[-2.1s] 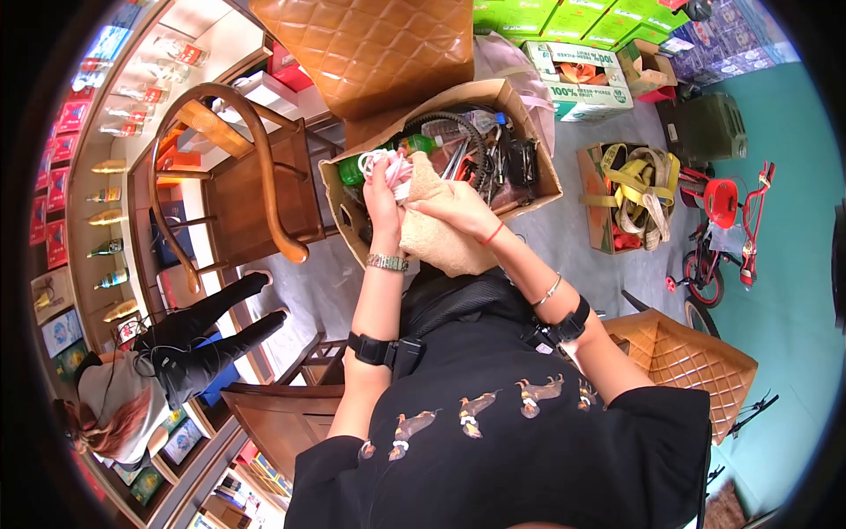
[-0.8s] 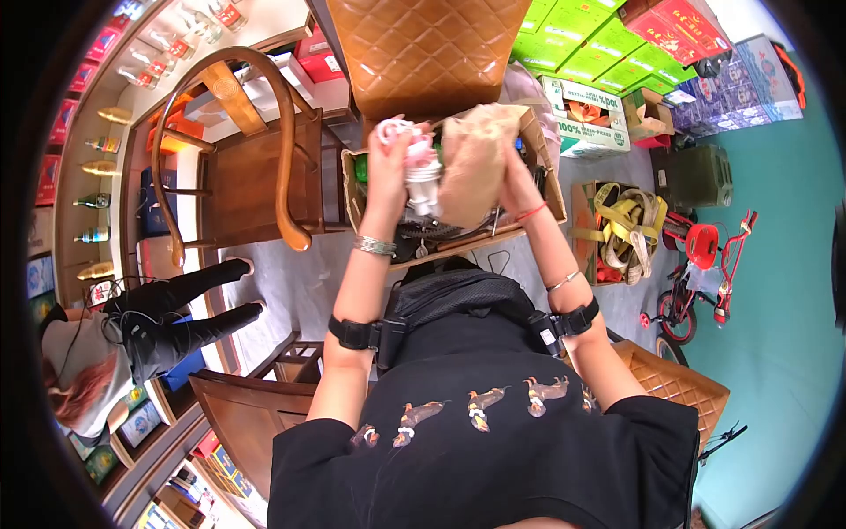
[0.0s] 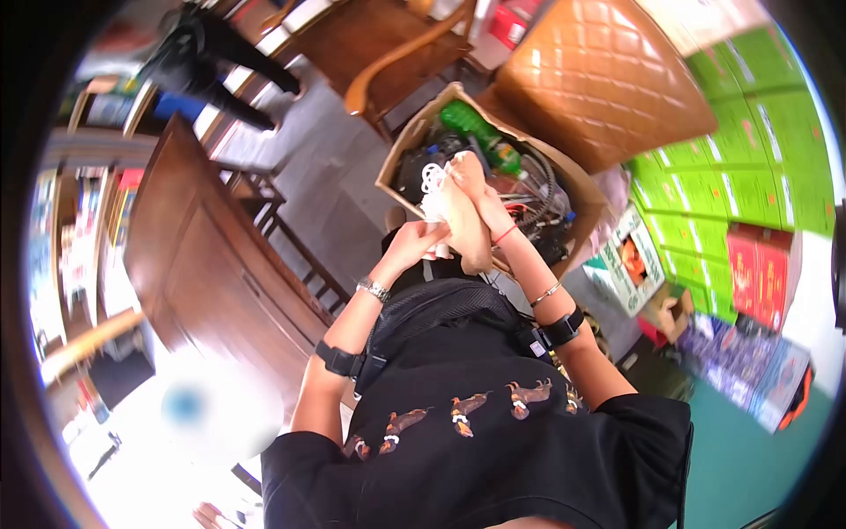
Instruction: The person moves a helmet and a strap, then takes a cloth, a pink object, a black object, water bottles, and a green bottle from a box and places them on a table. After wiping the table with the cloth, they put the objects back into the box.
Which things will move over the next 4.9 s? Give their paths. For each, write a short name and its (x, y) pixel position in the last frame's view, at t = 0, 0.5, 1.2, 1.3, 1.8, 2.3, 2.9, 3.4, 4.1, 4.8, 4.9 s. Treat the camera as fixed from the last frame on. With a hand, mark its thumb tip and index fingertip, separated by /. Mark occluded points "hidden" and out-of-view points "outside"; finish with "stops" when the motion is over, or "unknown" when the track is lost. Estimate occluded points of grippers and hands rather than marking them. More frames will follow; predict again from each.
beige cloth: (463, 218) (357, 365) (294, 337) stops
pink and white object with coiled cord: (434, 198) (320, 432) (322, 401) (318, 401) (322, 404) stops
black cylindrical device with wire: hidden hidden hidden hidden (422, 152) (418, 164) (423, 156) (319, 190) (262, 435) (286, 429) (283, 429)
left hand: (447, 226)/(445, 239) (330, 423)/(333, 420) (337, 389)/(355, 403) (320, 382)/(319, 395) (423, 167)/(407, 149) (430, 180)/(401, 163) (438, 172)/(405, 157) (296, 190)/(329, 170) (278, 420)/(264, 432) (300, 414)/(288, 428) (297, 414)/(284, 426)
right hand: (460, 178)/(451, 182) (332, 387)/(328, 355) (456, 196)/(460, 190) (499, 193)/(506, 189) (481, 170)/(489, 147) (471, 166)/(487, 124) (470, 164)/(489, 139) (492, 189)/(504, 178) (336, 320)/(323, 314) (404, 229)/(401, 220) (422, 220)/(418, 211)

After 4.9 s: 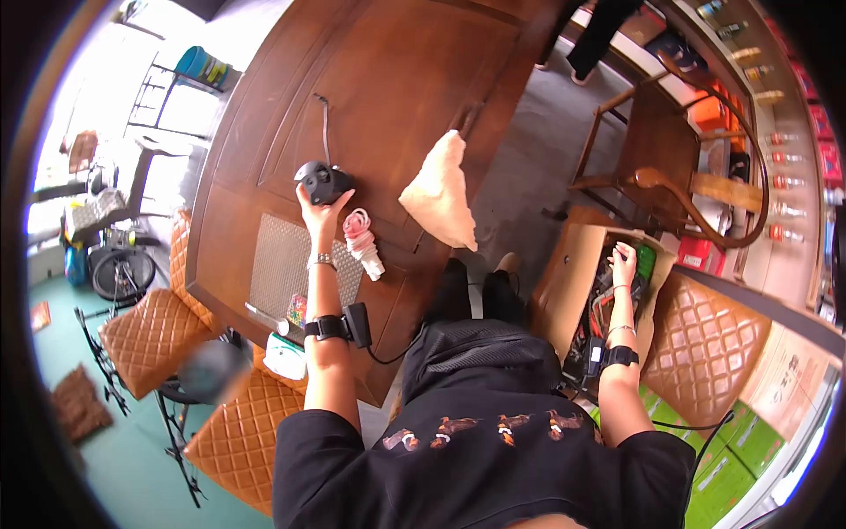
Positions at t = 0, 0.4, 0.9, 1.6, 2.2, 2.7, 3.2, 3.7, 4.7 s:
black cylindrical device with wire: (322, 183) (343, 157) (359, 140) stops
clear water bottle with blue cap: (617, 242) (617, 242) (617, 242) (617, 242) (617, 242) (617, 242) (617, 242) (617, 242) (628, 259)
black box-shaped device: (627, 259) (627, 259) (627, 259) (632, 277) (646, 314) (660, 348) (660, 318) (666, 296) (655, 298)
L-shaped metal socket wrench: (616, 275) (616, 275) (616, 275) (616, 275) (616, 275) (616, 275) (610, 291) (607, 283) (613, 283)
left hand: (350, 192)/(310, 179) (351, 190)/(330, 168) (376, 203)/(365, 201) (444, 173)/(416, 167) (527, 181)/(514, 165) (635, 248)/(633, 240) (623, 299)/(616, 284) (615, 292)/(610, 288) (664, 258)/(662, 243)
right hand: (615, 249)/(619, 243) (628, 285)/(632, 286) (668, 248)/(658, 271) (658, 280)/(650, 283) (667, 322)/(662, 307) (673, 363)/(674, 346) (677, 328)/(676, 316) (680, 299)/(683, 298) (662, 293)/(666, 293)

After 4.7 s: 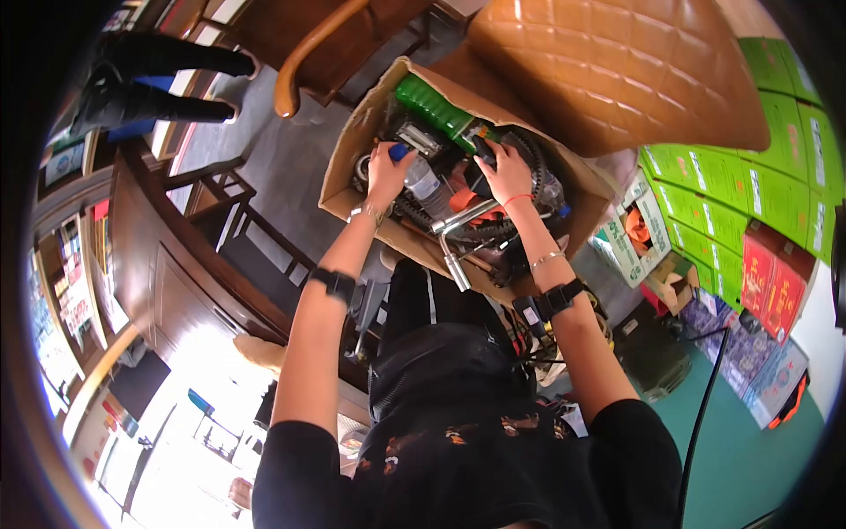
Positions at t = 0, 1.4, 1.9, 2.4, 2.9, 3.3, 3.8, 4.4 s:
clear water bottle with blue cap: (423, 181) (246, 326) (238, 340) (238, 414) (260, 490) (253, 461) (246, 460) (218, 443)
clear water bottle with blue cap: (553, 196) (553, 217) (575, 252) (442, 400) (214, 467) (244, 448) (234, 451) (205, 430)
left hand: (414, 154)/(396, 147) (227, 339)/(213, 334) (216, 352)/(203, 347) (232, 417)/(218, 420) (251, 480)/(244, 485) (251, 451)/(244, 460) (246, 452)/(239, 459) (223, 384)/(200, 390)
right hand: (478, 159)/(488, 141) (557, 237)/(571, 231) (594, 247)/(608, 248) (440, 373)/(477, 371) (197, 448)/(191, 441) (237, 436)/(234, 433) (235, 443)/(230, 446) (249, 284)/(237, 265)

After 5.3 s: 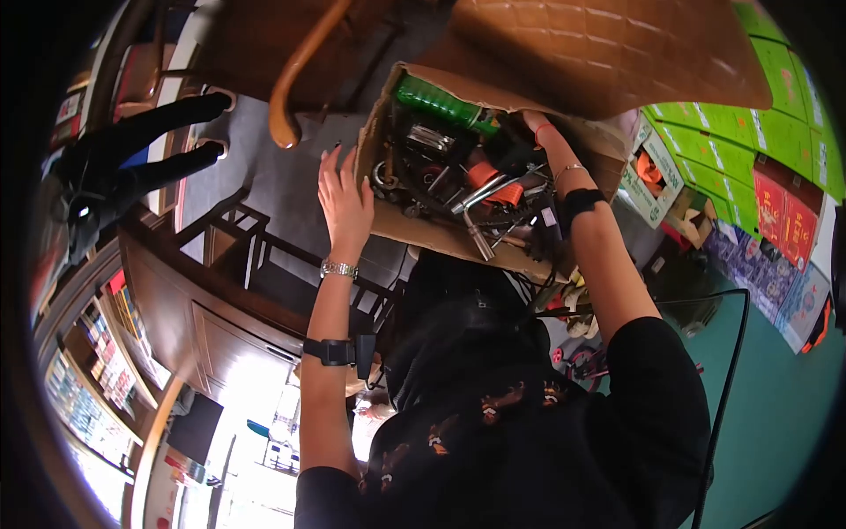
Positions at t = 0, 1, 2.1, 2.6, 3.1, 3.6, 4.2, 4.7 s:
green bottle with white cap: (446, 107) (455, 110) (456, 185) (521, 203) (449, 296) (373, 507) (218, 483) (188, 415)
black box-shaped device: (509, 145) (496, 165) (426, 213) (438, 189) (428, 402) stops
left hand: (363, 180)/(352, 151) (486, 152)/(459, 150) (416, 200)/(407, 197) (436, 167)/(412, 166) (398, 231)/(398, 223) (326, 489)/(333, 483) (231, 469)/(206, 464) (208, 428)/(179, 424)
right hand: (507, 110)/(509, 113) (505, 143)/(514, 137) (475, 170)/(493, 169) (556, 198)/(579, 208) (434, 332)/(457, 350) outside outside (255, 492)/(250, 486)

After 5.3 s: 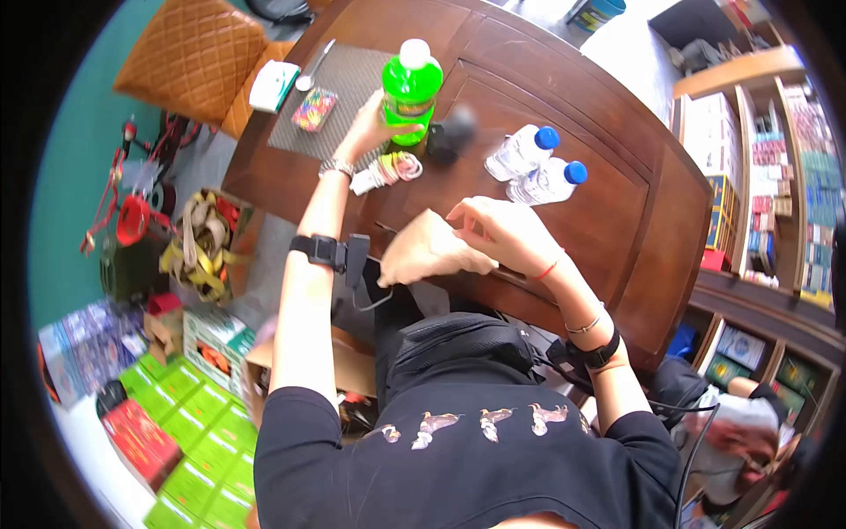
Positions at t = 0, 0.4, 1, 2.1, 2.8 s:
green bottle with white cap: (410, 95) (457, 140) stops
left hand: (416, 127)/(402, 87) (334, 329)/(313, 320) (403, 424)/(390, 428) (392, 437)/(392, 441) (401, 429)/(403, 435)
right hand: (464, 233)/(463, 220) (434, 346)/(423, 336) (404, 398)/(407, 390) (417, 394)/(421, 386) (420, 379)/(424, 371)

